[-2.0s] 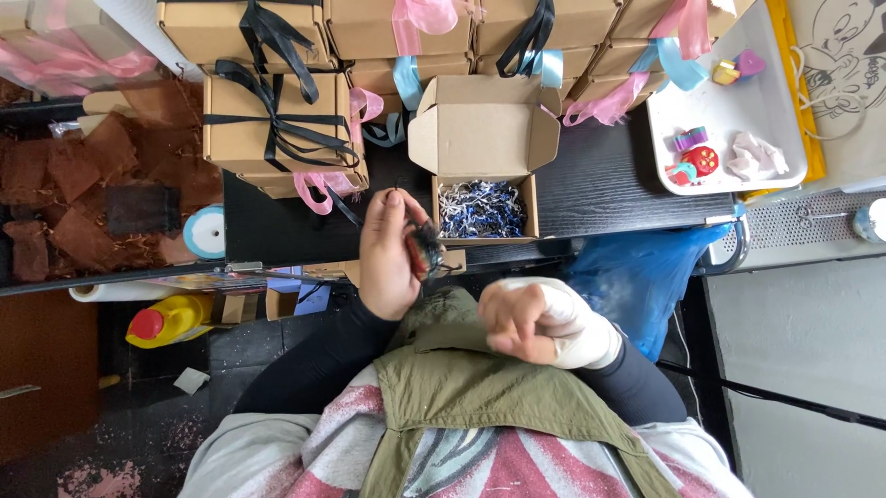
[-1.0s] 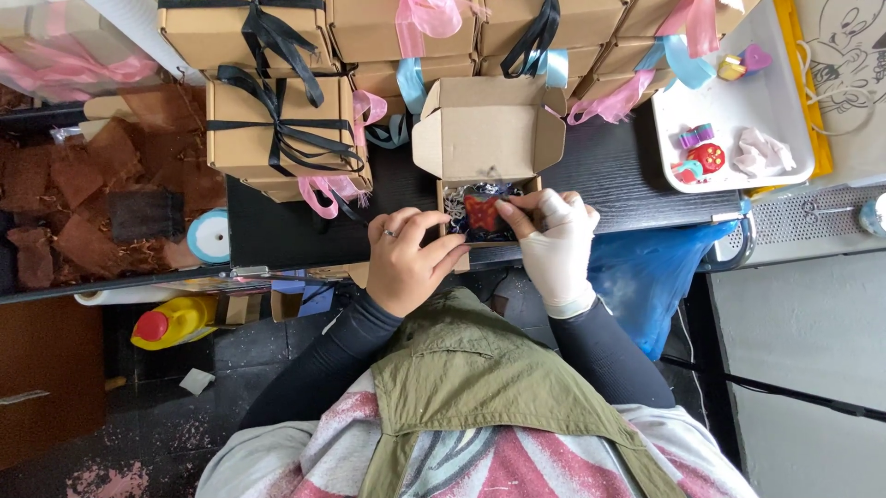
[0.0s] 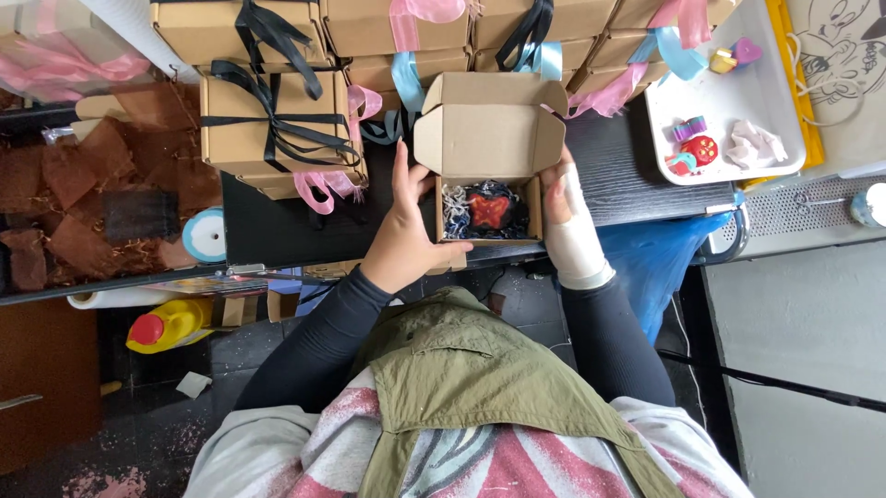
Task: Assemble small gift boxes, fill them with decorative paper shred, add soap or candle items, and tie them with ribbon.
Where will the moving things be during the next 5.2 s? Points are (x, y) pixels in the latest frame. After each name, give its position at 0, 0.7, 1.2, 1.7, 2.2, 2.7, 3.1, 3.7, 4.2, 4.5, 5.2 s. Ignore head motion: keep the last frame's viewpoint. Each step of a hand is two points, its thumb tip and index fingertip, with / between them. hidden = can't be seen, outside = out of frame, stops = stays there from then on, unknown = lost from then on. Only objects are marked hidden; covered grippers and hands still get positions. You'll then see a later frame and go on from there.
small brown cardboard gift box: (487, 177) (491, 244) (478, 258) (480, 249) (478, 258) (462, 194) (476, 170) stops
red soap in black mesh pouch: (490, 210) (487, 248) hidden hidden hidden hidden hidden hidden hidden hidden hidden
pink satin ribbon: hidden hidden hidden hidden hidden hidden hidden (241, 283) (217, 278) (204, 294) (318, 277)
left hand: (472, 247)/(395, 144) (460, 288)/(427, 195) (451, 278)/(437, 232) (452, 280)/(408, 195) (440, 273)/(439, 252) (447, 252)/(452, 221) (295, 276)/(265, 281) (231, 282)/(224, 284) (200, 255)/(186, 265) (205, 305)/(187, 310) (454, 318)/(457, 309)
right hand: (561, 183)/(547, 130) (517, 318)/(550, 212) (503, 303)/(533, 230) (500, 267)/(565, 188) (514, 287)/(520, 257) (472, 257)/(471, 234) (494, 203)/(512, 206) (495, 197)/(509, 203) (495, 202)/(508, 206) (496, 203)/(509, 210) (462, 332)/(425, 263)

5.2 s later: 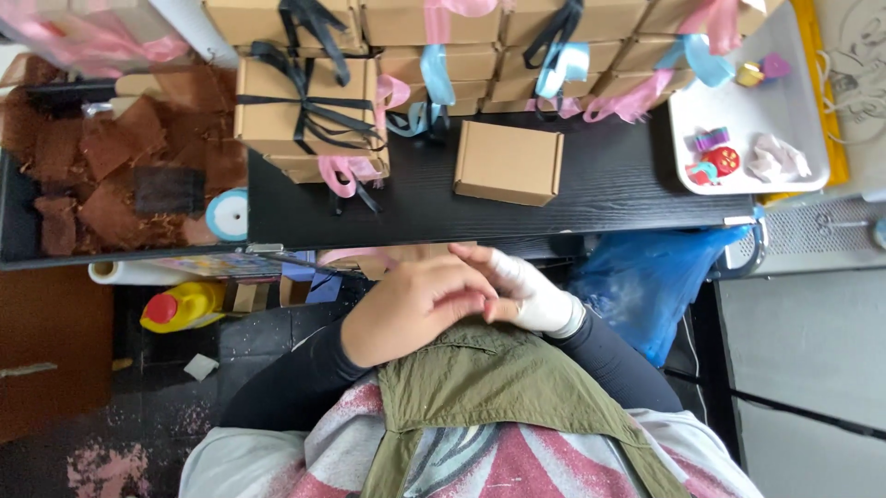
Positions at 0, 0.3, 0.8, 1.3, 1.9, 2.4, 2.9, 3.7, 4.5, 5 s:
pink satin ribbon: (353, 256) (493, 281) (502, 273) (516, 248) (547, 226) (583, 223) (494, 196) (453, 195) (493, 265) (488, 299)
left hand: (481, 305)/(485, 297) (462, 276)/(471, 258) (471, 285)/(479, 277) (425, 257)/(439, 252) (408, 251)/(425, 216) (415, 247)/(427, 243) (434, 239)/(447, 190) (462, 211)/(442, 129) (498, 292)/(487, 270) (494, 324)/(482, 309)
right hand: (488, 320)/(453, 252) (516, 291)/(522, 290) (529, 275)/(540, 274) (589, 235)/(600, 249) (682, 193)/(681, 214) (780, 189)/(764, 207) (593, 222)/(605, 219) (454, 267)/(480, 228) (506, 307)/(514, 271) (498, 320)/(511, 313)

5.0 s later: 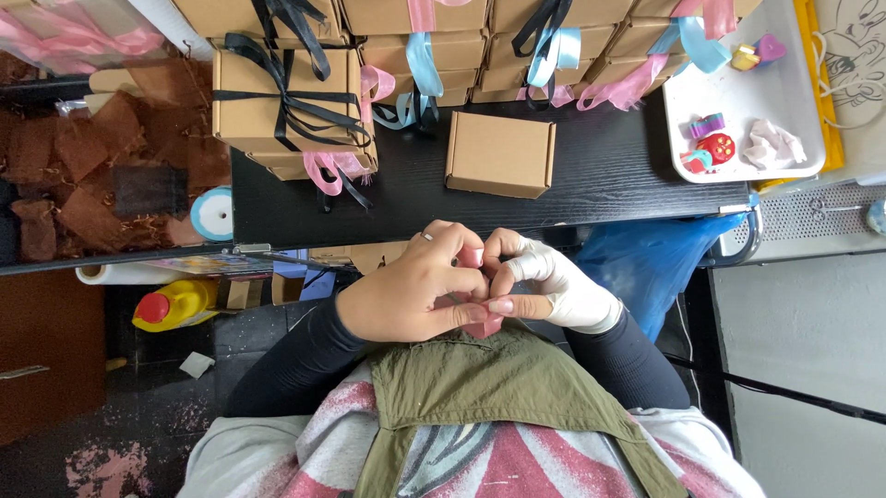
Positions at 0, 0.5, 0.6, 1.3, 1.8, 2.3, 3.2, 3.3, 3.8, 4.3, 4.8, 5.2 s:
small brown cardboard gift box: (500, 154) (500, 154) (500, 154) (500, 154) (504, 154) (467, 193) (467, 205) (469, 201) (461, 183) (477, 203) (463, 220) (463, 218)
pink satin ribbon: (482, 297) (491, 292) (494, 285) (435, 224) (438, 244) (450, 256) (530, 201) (529, 200) (502, 253) (537, 222) (543, 201) (562, 215)
left hand: (488, 323)/(476, 307) (468, 287)/(460, 290) (470, 262)/(482, 250) (419, 212)/(439, 200) (426, 239)/(424, 214) (455, 205)/(445, 182) (462, 196)/(408, 146) (463, 196)/(402, 140) (518, 304)/(495, 151) (511, 272)/(501, 150) (478, 282)/(508, 207) (480, 284)/(509, 203)
right hand: (492, 318)/(505, 310) (512, 312)/(521, 301) (528, 298)/(539, 303) (541, 205)/(567, 169) (505, 208)/(551, 130) (456, 265)/(526, 190) (555, 194)/(558, 211) (550, 199)/(555, 206) (483, 241)/(490, 177) (542, 166)/(526, 158) (628, 145)/(604, 156) (664, 207)/(714, 134)

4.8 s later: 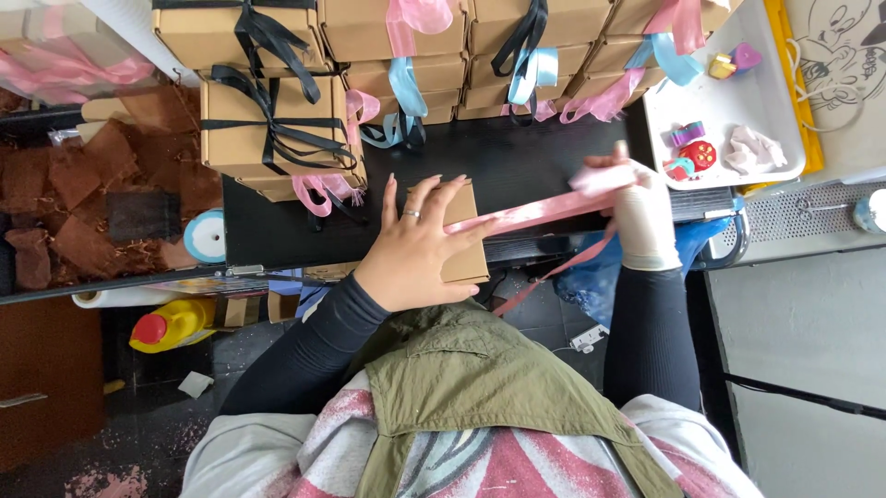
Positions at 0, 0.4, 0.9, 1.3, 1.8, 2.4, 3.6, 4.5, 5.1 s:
small brown cardboard gift box: (454, 232) (455, 231) (472, 219) (468, 223) (471, 225) (477, 227) (494, 227) (519, 236) (540, 232)
pink satin ribbon: (533, 212) (552, 225) (531, 204) (510, 236) (544, 243) (457, 247) (483, 241) (488, 248) (505, 255)
left hand: (471, 294)/(498, 220) (474, 295)/(499, 215) (505, 270)/(513, 196) (508, 259)/(508, 202) (509, 267)/(511, 206) (500, 229)/(515, 197) (459, 235)/(483, 191) (442, 225)/(450, 185) (457, 290)/(459, 289)
right hand: (615, 154)/(592, 165) (651, 215)/(697, 142) (445, 309)/(416, 261) (526, 269)/(526, 253) (606, 281)/(643, 276) (430, 432)/(384, 421) (515, 242)/(539, 237) (557, 247)/(540, 251) (582, 243)/(535, 236)

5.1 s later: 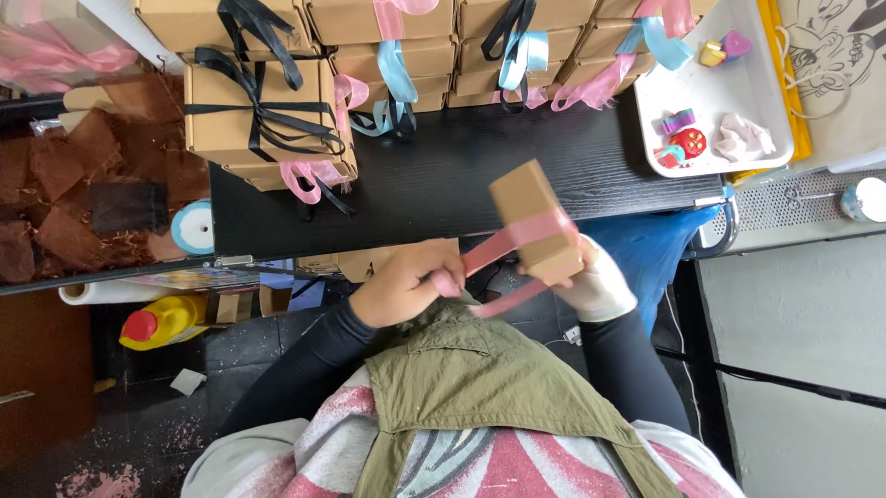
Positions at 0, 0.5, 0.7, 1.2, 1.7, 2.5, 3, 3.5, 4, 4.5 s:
small brown cardboard gift box: (536, 223) (553, 168) (506, 189) (469, 222) (477, 196) (474, 197) (482, 200) stops
pink satin ribbon: (501, 246) (520, 211) (509, 214) (480, 237) (486, 209) (509, 211) (473, 203) (460, 170) (470, 171) (482, 180)
left hand: (453, 281)/(455, 281) (472, 280)/(490, 273) (439, 240)/(454, 217) (450, 233)/(427, 178) (455, 193)/(425, 145) (517, 269)/(514, 225) (452, 200)/(451, 183) (419, 147)/(416, 79) (470, 192)/(457, 190) (489, 211)/(471, 200)
right hand: (578, 233)/(531, 227) (552, 206)/(520, 214) (556, 206)/(516, 201) (512, 232)/(535, 243) (511, 188)/(532, 210) (517, 178)/(521, 199) (518, 179)/(510, 200) (520, 181)/(511, 204) (521, 182)/(509, 201) (516, 173)/(529, 200)

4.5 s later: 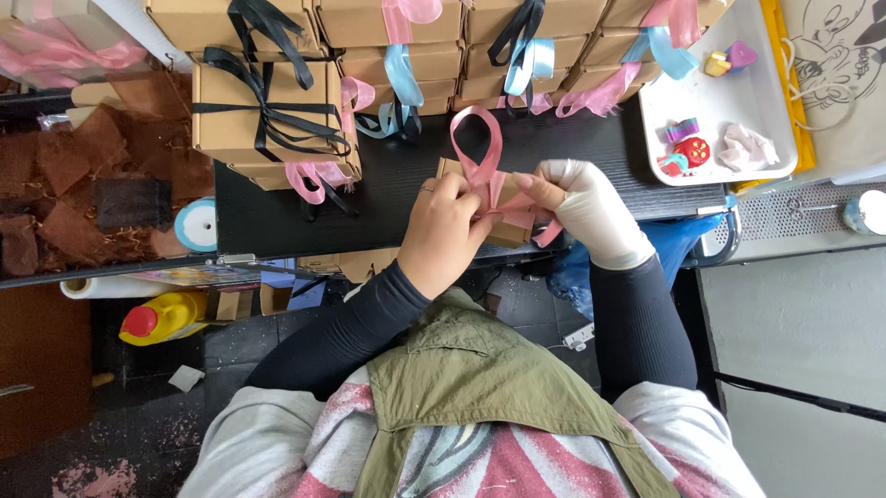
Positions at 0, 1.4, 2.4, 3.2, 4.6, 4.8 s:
pink satin ribbon: (487, 187) (503, 209) (474, 210) (481, 216) (476, 205) (477, 212)
left hand: (493, 218)/(476, 206) (501, 206)/(482, 207) (455, 221)/(434, 216) (440, 221)/(416, 225) (481, 216)/(489, 195) (473, 212)/(453, 204)
right hand: (521, 180)/(533, 208) (541, 366)/(549, 347) (492, 224)/(522, 200) (532, 229)/(511, 218) (513, 223)/(497, 213) (511, 209)/(518, 200)

